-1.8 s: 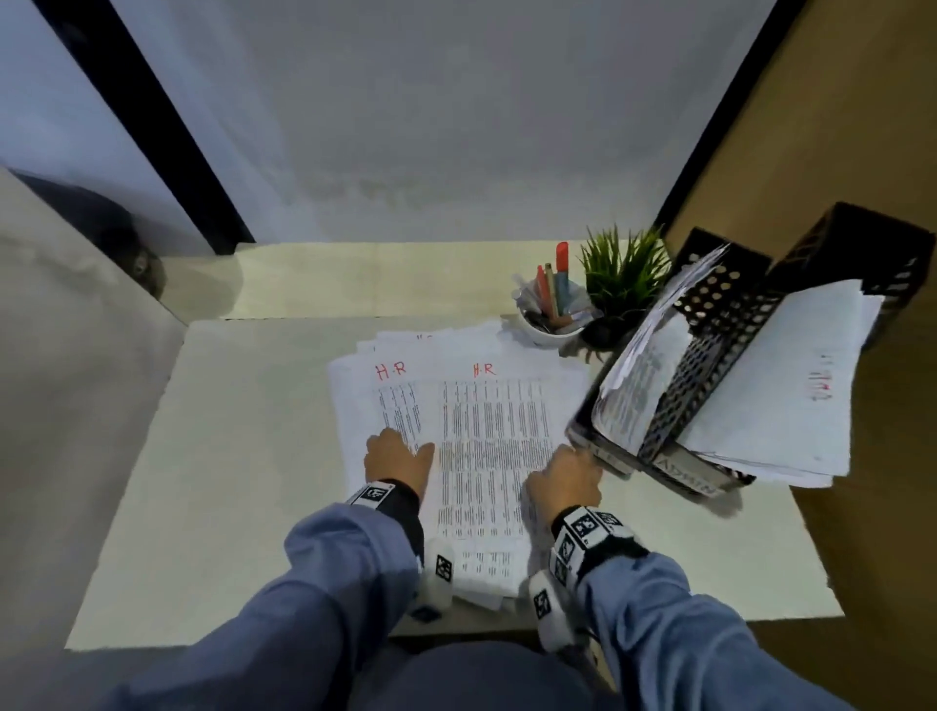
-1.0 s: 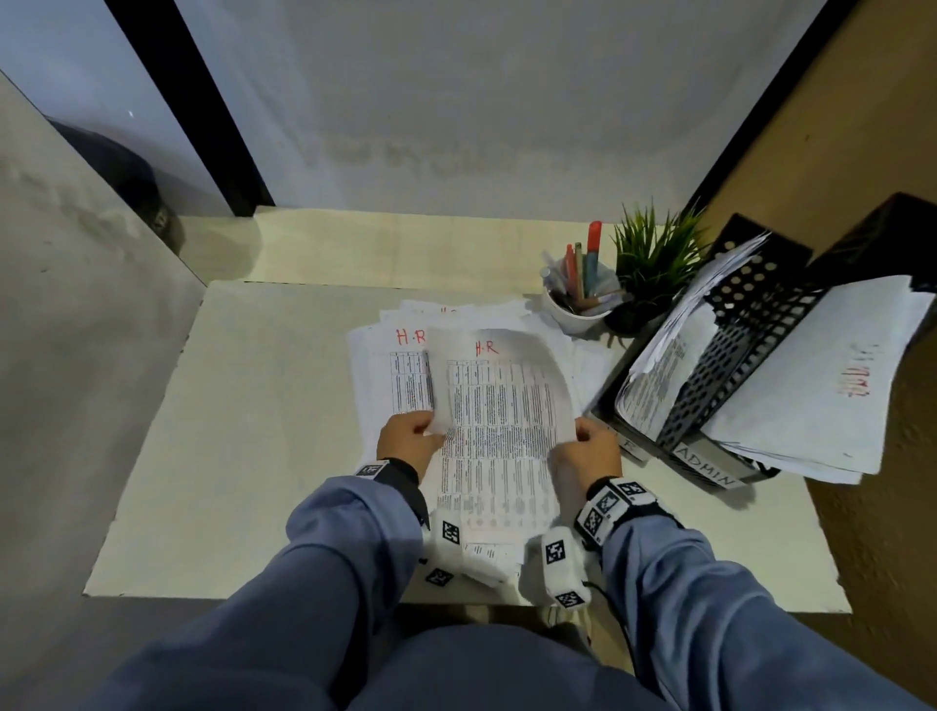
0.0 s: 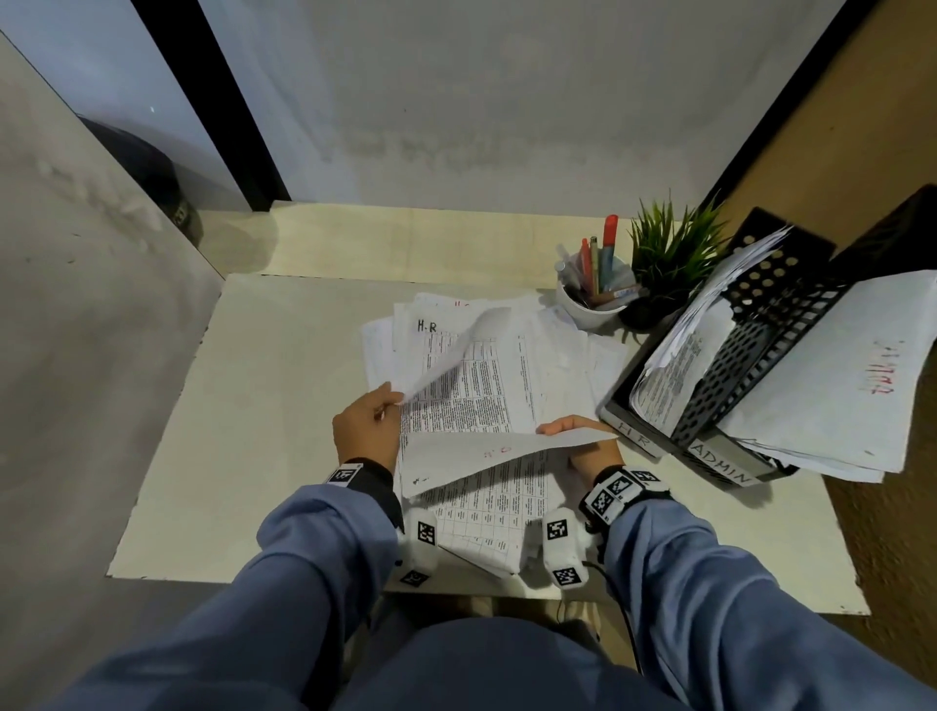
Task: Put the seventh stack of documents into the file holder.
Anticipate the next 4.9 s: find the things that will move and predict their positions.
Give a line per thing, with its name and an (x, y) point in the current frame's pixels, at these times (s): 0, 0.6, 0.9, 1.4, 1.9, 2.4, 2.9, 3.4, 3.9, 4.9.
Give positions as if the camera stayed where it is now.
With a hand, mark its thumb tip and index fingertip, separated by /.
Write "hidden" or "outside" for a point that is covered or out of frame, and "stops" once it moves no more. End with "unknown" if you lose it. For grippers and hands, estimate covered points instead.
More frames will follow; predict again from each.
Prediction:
paper stack marked HR in red: (490, 462) (490, 441) (488, 466) (490, 455) (490, 458) (496, 470) (497, 389) (497, 374) (564, 271) (749, 290)
paper stack marked ADMIN in large red letters: hidden hidden hidden (458, 359) (458, 359) (460, 394) (464, 420) (471, 457) stops
left hand: (387, 406)/(402, 398) (400, 405)/(403, 426) (382, 414)/(390, 407) (406, 431)/(416, 424) (413, 436)/(419, 413) (390, 385)/(391, 393) (454, 394)/(442, 365) (452, 398)/(443, 383) (510, 256)/(505, 276) (718, 313)/(705, 325)
right hand: (556, 448)/(548, 434) (555, 435)/(561, 406) (552, 454)/(551, 433) (553, 451)/(548, 426) (559, 434)/(557, 412) (568, 440)/(561, 422) (553, 384)/(553, 368) (541, 405)/(542, 388) (674, 291)/(723, 304) (706, 337)/(727, 311)

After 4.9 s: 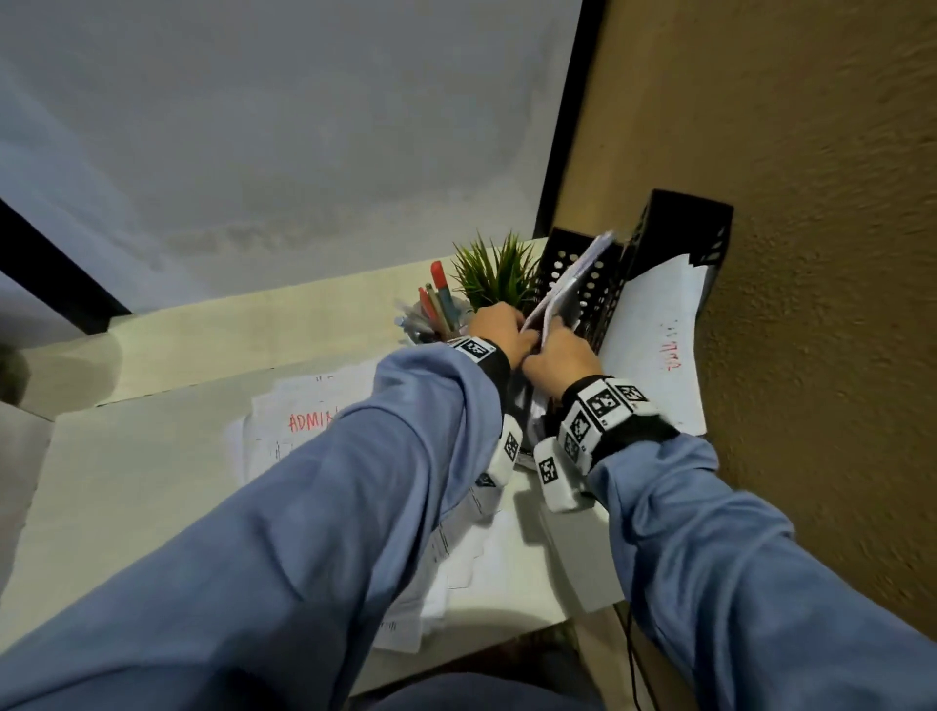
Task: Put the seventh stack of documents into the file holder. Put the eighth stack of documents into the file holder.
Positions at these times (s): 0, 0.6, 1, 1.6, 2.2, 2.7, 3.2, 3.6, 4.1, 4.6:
paper stack marked HR in red: (553, 305) (526, 327) stops
paper stack marked ADMIN in large red letters: (307, 437) (307, 437) (349, 512) (342, 515) (358, 537) (367, 528) (366, 526) (348, 453) (370, 413) (617, 292)
left hand: (534, 332)/(529, 345) (312, 447)/(287, 449) (275, 510)/(268, 502) (266, 509)/(278, 506) (266, 536)/(285, 523) (270, 510)/(265, 502) (263, 538)/(269, 530) (295, 460)/(283, 443) (318, 429)/(322, 456) (531, 328)/(564, 284)
right hand: (529, 357)/(545, 326) (402, 459)/(400, 450) (418, 488)/(443, 471) (418, 485)/(443, 457) (429, 471)/(414, 467) (428, 475)/(422, 464) (439, 461)/(426, 455) (400, 405)/(396, 390) (427, 401)/(427, 398) (657, 366)/(704, 378)

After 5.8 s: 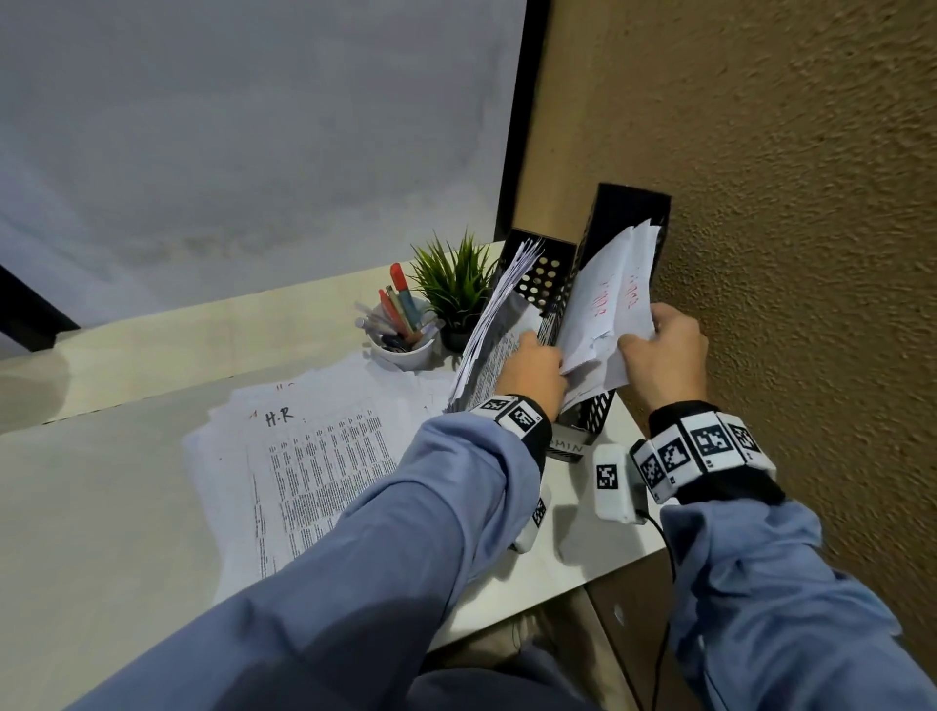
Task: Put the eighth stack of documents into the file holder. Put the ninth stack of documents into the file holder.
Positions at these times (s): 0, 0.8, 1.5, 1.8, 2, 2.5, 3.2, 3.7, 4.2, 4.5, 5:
paper stack marked HR in black: (322, 476) (322, 476) (330, 509) (331, 502) (337, 519) (334, 543) (334, 529) (251, 426) (286, 386) (305, 323) (439, 300)
left hand: (561, 374)/(549, 369) (350, 444)/(358, 437) (292, 521)/(270, 520) (266, 537)/(278, 525) (253, 547)/(278, 538) (244, 506)/(223, 500) (234, 558)/(246, 542) (215, 443)/(204, 427) (217, 443)/(210, 474) (226, 318)/(244, 325) (378, 276)/(396, 278)
right hand: (636, 337)/(628, 310) (412, 363)/(403, 341) (387, 494)/(407, 482) (408, 501)/(408, 486) (399, 491)/(399, 472) (386, 508)/(387, 499) (394, 473)/(399, 456) (345, 399)/(343, 391) (366, 377)/(365, 355) (457, 316)/(512, 319) (528, 318)/(525, 320)

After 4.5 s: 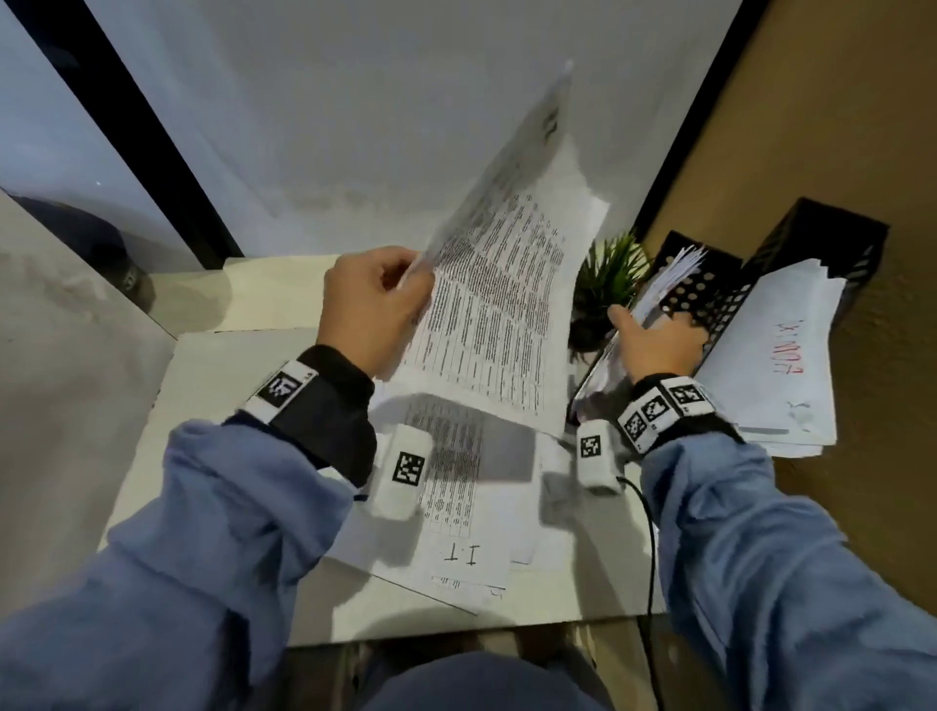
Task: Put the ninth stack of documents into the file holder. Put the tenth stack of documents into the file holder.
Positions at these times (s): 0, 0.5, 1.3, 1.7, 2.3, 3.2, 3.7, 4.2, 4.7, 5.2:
paper stack marked HR in black: (505, 286) (635, 289) (637, 337) (641, 313) stops
paper stack marked Admin and IT: (451, 476) (451, 476) (451, 476) (451, 476) (409, 464) (437, 482) (444, 467) (436, 356) (518, 322) (828, 261)
left hand: (428, 268)/(440, 278) (573, 254)/(588, 259) (611, 300)/(595, 331) (385, 439)/(360, 436) (353, 460)/(360, 452) (355, 449)/(358, 445) (375, 455)/(385, 458) (387, 376)/(375, 357) (456, 347)/(431, 385) (706, 326)/(754, 276)
right hand: (611, 309)/(663, 324) (689, 326)/(682, 328) (642, 325)/(655, 324) (499, 406)/(499, 393) (482, 466)/(491, 462) (503, 472)/(502, 458) (502, 455)/(512, 435) (498, 348)/(499, 332) (583, 332)/(590, 302) (765, 387)/(788, 399)

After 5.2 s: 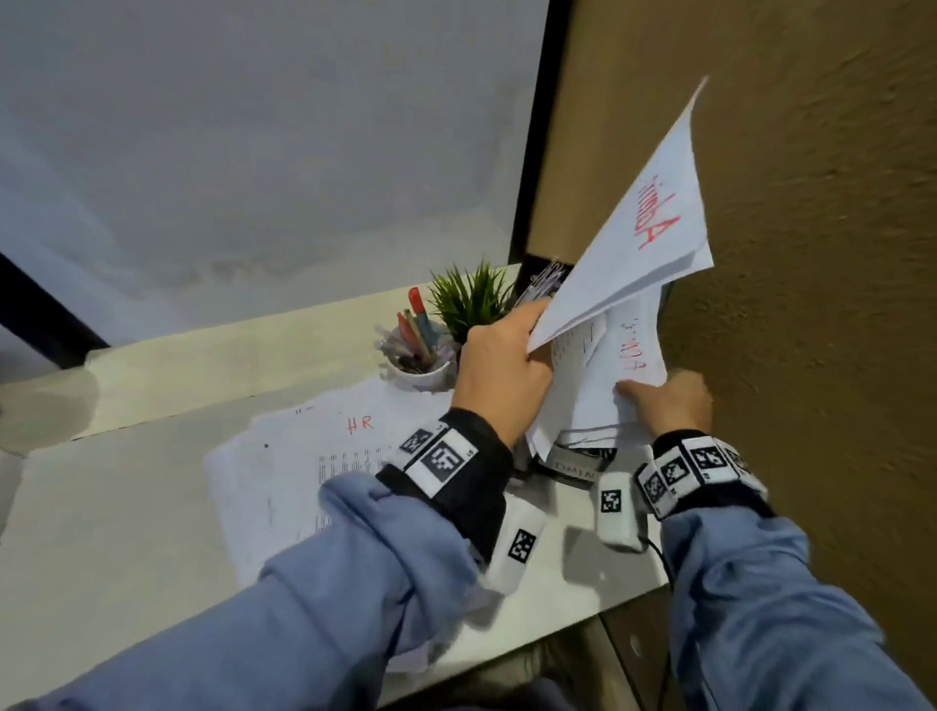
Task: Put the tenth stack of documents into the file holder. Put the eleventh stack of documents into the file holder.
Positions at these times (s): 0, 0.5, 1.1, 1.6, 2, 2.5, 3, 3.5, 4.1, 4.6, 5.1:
paper stack marked Admin and IT: (622, 271) (643, 319) (608, 354) (640, 353) stops
paper stack marked HR in red: (351, 462) (351, 462) (351, 462) (351, 462) (336, 537) (341, 527) (336, 534) (281, 470) (297, 400) (435, 304) (521, 315)
left hand: (534, 348)/(563, 296) (584, 390)/(601, 351) (562, 426)/(552, 384) (312, 537)/(280, 529) (300, 553)/(313, 543) (297, 516)/(284, 540) (266, 547)/(281, 527) (254, 466)/(249, 452) (251, 438)/(253, 440) (396, 288)/(396, 303) (504, 344)/(496, 349)
right hand: (621, 383)/(645, 389) (670, 308)/(660, 312) (631, 299)/(629, 267) (429, 511)/(440, 504) (415, 505)/(426, 494) (433, 488)/(437, 478) (431, 495)/(417, 490) (379, 418)/(367, 406) (396, 373)/(391, 358) (523, 359)/(520, 360) (510, 344)/(526, 335)

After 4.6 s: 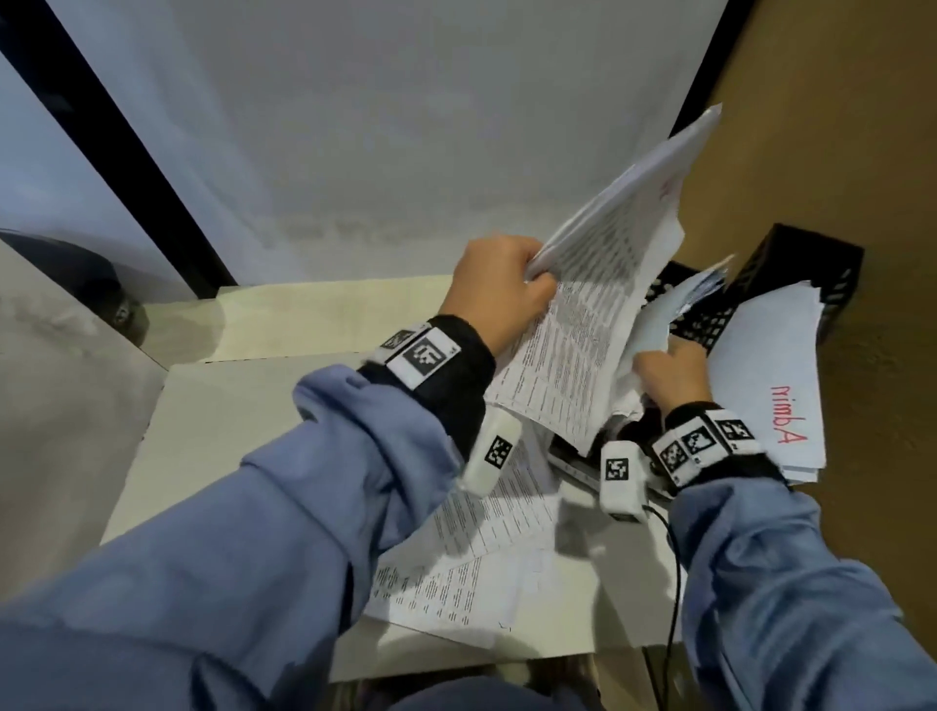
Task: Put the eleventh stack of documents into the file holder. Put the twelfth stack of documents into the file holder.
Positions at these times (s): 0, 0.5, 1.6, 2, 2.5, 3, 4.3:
paper stack marked HR in red: (593, 293) (653, 319) (613, 346) stops
paper stack marked ADMIN in small red letters: (490, 520) (490, 520) (451, 470) (440, 504) (440, 524) (431, 506) (415, 501)
left hand: (545, 270)/(544, 287) (625, 346)/(613, 349) (410, 482)/(381, 487) (394, 507)/(374, 510) (341, 489)/(340, 473) (348, 503)/(359, 496) (346, 436)/(377, 440)
right hand: (644, 365)/(642, 365) (634, 347)/(650, 340) (526, 500)/(531, 492) (497, 478)/(508, 454) (503, 502)/(509, 479) (497, 479)/(504, 466) (486, 452)/(492, 439)

